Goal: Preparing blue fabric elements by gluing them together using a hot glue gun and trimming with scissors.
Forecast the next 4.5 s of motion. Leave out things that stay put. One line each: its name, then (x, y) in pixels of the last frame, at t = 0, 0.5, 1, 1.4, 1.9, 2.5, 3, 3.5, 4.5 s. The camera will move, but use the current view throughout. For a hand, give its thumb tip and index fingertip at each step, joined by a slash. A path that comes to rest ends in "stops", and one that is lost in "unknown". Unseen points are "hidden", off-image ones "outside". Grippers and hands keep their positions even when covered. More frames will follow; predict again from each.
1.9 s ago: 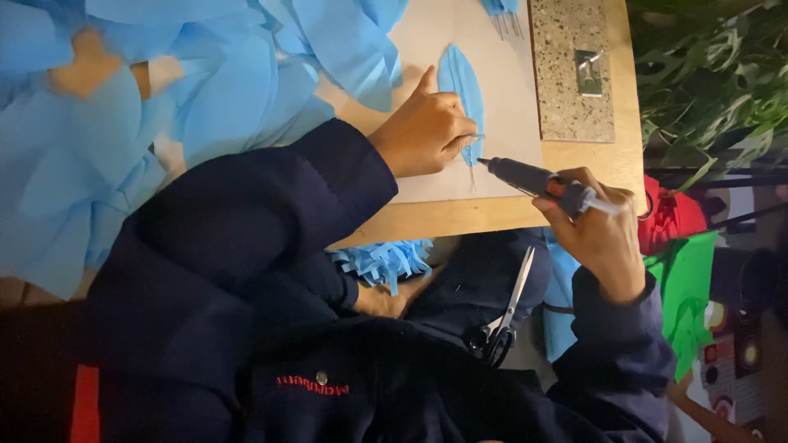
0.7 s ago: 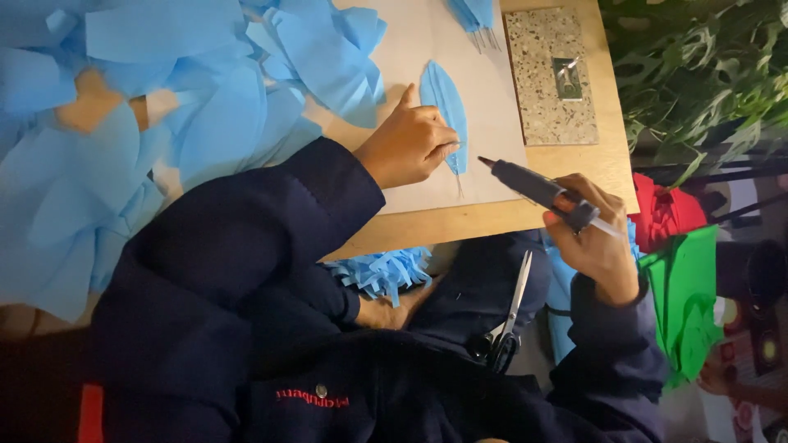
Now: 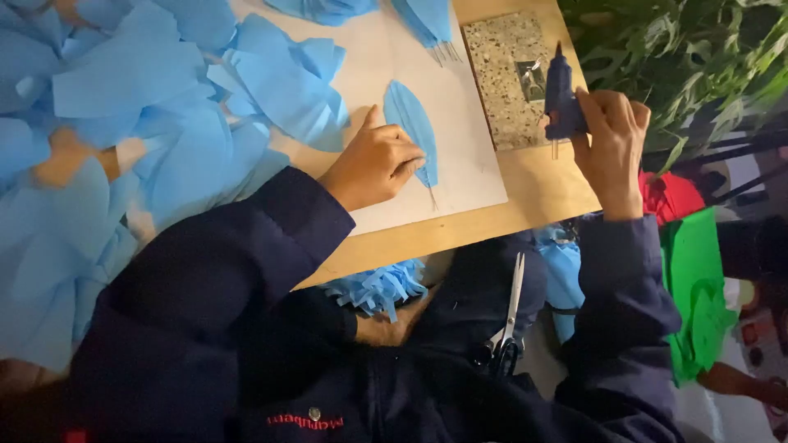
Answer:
blue fabric petal with wire stem: (414, 128) (414, 128) (414, 128) (414, 128) (414, 128) (414, 128) (414, 128) (414, 128) (447, 199)
left hand: (421, 161)/(415, 170) (422, 160)/(420, 160) (421, 166)/(418, 165) (408, 169)/(420, 166) (405, 167)/(410, 176) (414, 186)/(416, 187) (410, 191)/(426, 184) (412, 189)/(425, 185) (513, 270)/(499, 264)
right hand: (578, 115)/(581, 91) (562, 130)/(569, 93) (433, 173)/(434, 150) (434, 182)/(432, 184) (444, 189)/(436, 189) (443, 188)/(434, 193) (445, 195)/(445, 192) (445, 197)/(446, 186) (616, 305)/(648, 284)

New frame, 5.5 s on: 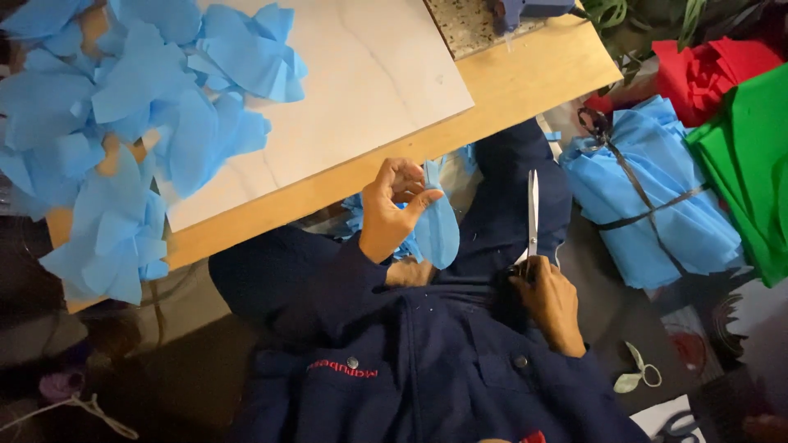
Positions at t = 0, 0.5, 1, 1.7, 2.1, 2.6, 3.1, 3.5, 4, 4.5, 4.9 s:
blue fabric petal with wire stem: (436, 226) (421, 228) (417, 237) (417, 236) (421, 244) (417, 251) (424, 258) (429, 256) (431, 253) (430, 255) (433, 263)
black-handled scissors: (532, 246) (541, 237) (525, 241) (510, 252) (514, 253) (516, 251) (506, 256) (504, 257) (506, 258) (501, 259) (497, 265)
left hand: (439, 191)/(416, 174) (431, 193)/(418, 180) (423, 202)/(415, 180) (421, 203)/(413, 186) (420, 205)/(423, 190) (424, 223)/(431, 201) (434, 241)/(443, 215) (435, 241)/(448, 216) (439, 243)/(451, 215) (439, 246)/(451, 220) (439, 249)/(453, 224)
right hand: (512, 278)/(531, 269) (537, 280)/(556, 241) (533, 310)/(533, 239) (525, 317)/(516, 248) (546, 314)/(520, 251) (550, 303)/(515, 250) (548, 293)/(508, 260) (550, 299)/(506, 262) (546, 295)/(505, 262) (544, 294)/(505, 265) (550, 307)/(502, 271)

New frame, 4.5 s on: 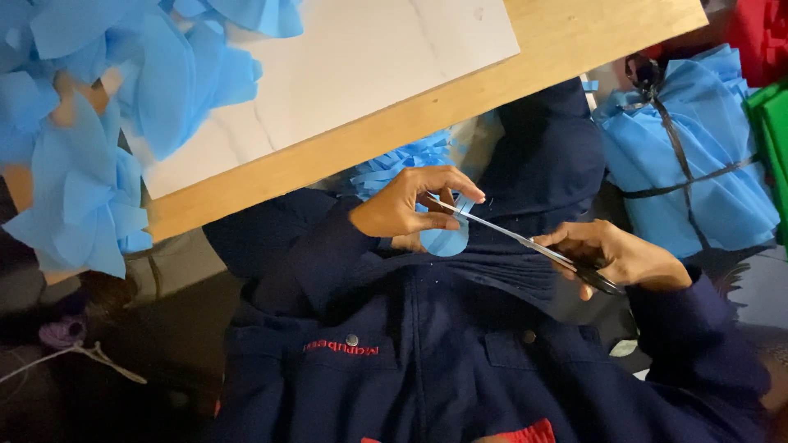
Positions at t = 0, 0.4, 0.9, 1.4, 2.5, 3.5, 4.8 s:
blue fabric petal with wire stem: (446, 233) (451, 242) (461, 248) (459, 249) (455, 220) (416, 250) hidden
black-handled scissors: (527, 242) (522, 249) (520, 256) (514, 259) (559, 216) (550, 214) (550, 214)
left hand: (460, 229)/(478, 201) (462, 235)/(481, 207) (470, 245)/(493, 222) (471, 247)/(493, 223) (468, 186)/(450, 144) (449, 220)/(451, 158) (406, 180)/(415, 193)
right hand: (574, 289)/(529, 247) (582, 306)/(526, 255) (578, 311)/(519, 262) (563, 311)/(513, 264) (528, 246)/(556, 226) (474, 199)/(464, 197) outside

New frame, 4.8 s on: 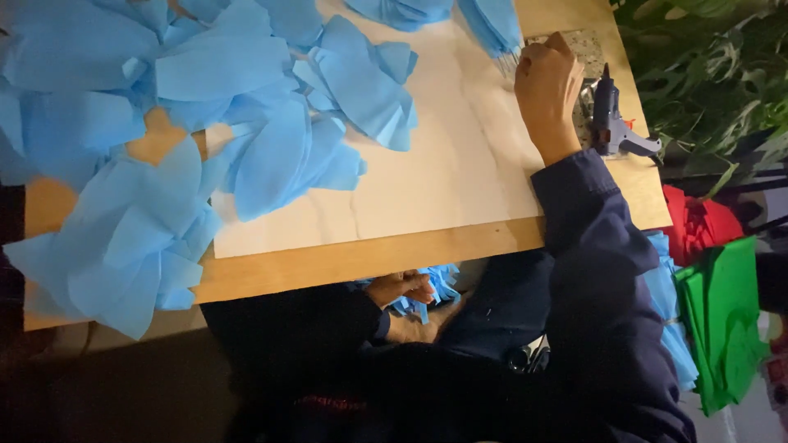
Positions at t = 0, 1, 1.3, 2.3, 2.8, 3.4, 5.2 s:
left hand: (428, 276)/(430, 289) (449, 310)/(451, 308) (444, 315)/(446, 312) (383, 270)/(389, 270) (389, 273)/(395, 276) (473, 300)/(474, 275) unknown
right hand: (534, 60)/(525, 64) (469, 337)/(470, 347) (502, 292)/(506, 297) (430, 254)/(425, 249) (371, 116)/(388, 77) (462, 212)/(460, 219) (438, 319)/(447, 314)

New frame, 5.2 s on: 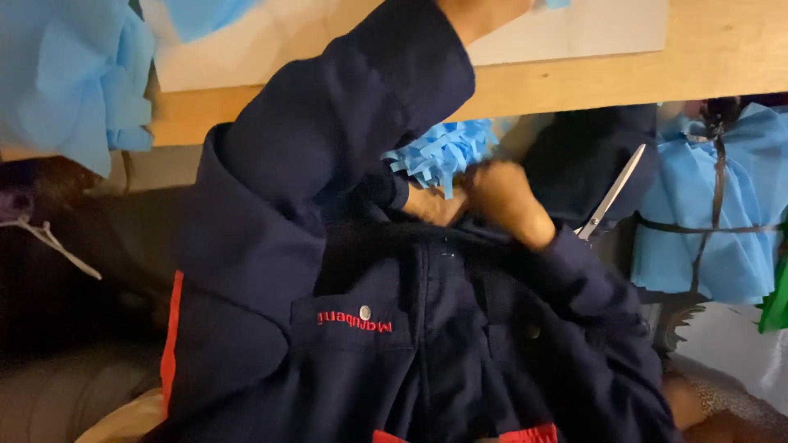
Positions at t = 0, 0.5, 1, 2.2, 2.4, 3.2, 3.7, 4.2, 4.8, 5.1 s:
narrow blue fabric strip: hidden hidden hidden (516, 60) (518, 59) (484, 19) outside outside (440, 200) (505, 168)
thin metal wire: hidden hidden hidden hidden hidden hidden hidden hidden (563, 169) (548, 156)
right hand: (457, 198)/(469, 193) (441, 146)/(451, 145) (478, 155)/(484, 147) (501, 184)/(497, 191) (577, 155)/(573, 153) (471, 153)/(476, 157) (474, 104)/(478, 108) (489, 115)/(491, 119) (562, 217)/(555, 208) (562, 203)/(558, 201)

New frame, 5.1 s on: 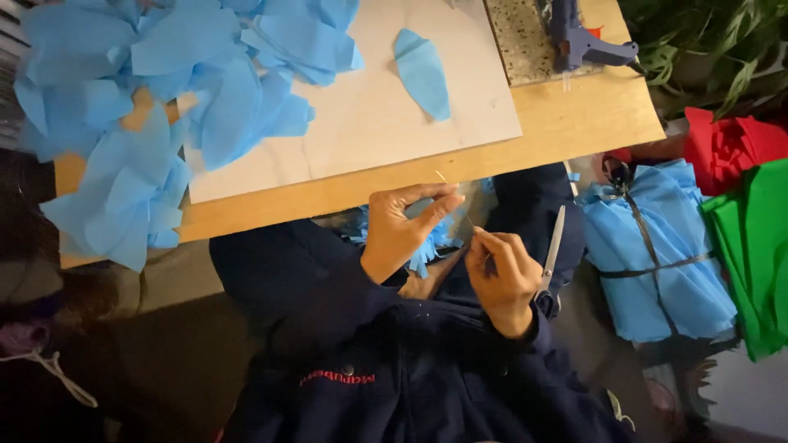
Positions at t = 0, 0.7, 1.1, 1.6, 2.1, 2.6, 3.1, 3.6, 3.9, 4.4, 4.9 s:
narrow blue fabric strip: (421, 207) (429, 180) (426, 178) (427, 179) (428, 177) (429, 179) (417, 167) (416, 168) (405, 155) hidden hidden
thin metal wire: (458, 202) (452, 175) (450, 179) (449, 183) (451, 186) (450, 176) (443, 169) (441, 171) (436, 164) (438, 125) (439, 89)
left hand: (461, 199)/(458, 191) (466, 170)/(463, 179) (455, 171)/(457, 159) (449, 168)/(458, 160) (447, 163)/(457, 163) (456, 170)/(459, 171) (449, 158)/(451, 162) (445, 156)/(448, 161) (437, 144)/(439, 150) (403, 79)/(406, 87) (419, 86)/(408, 64)
right hand: (478, 233)/(475, 231) (467, 217)/(463, 209) (466, 211)/(462, 209) (463, 211)/(458, 213) (465, 209)/(460, 214) (464, 200)/(460, 204) (462, 205)/(457, 203) (459, 204)/(454, 207) (459, 208)/(455, 207) (522, 174)/(520, 180) (461, 119)/(458, 109)

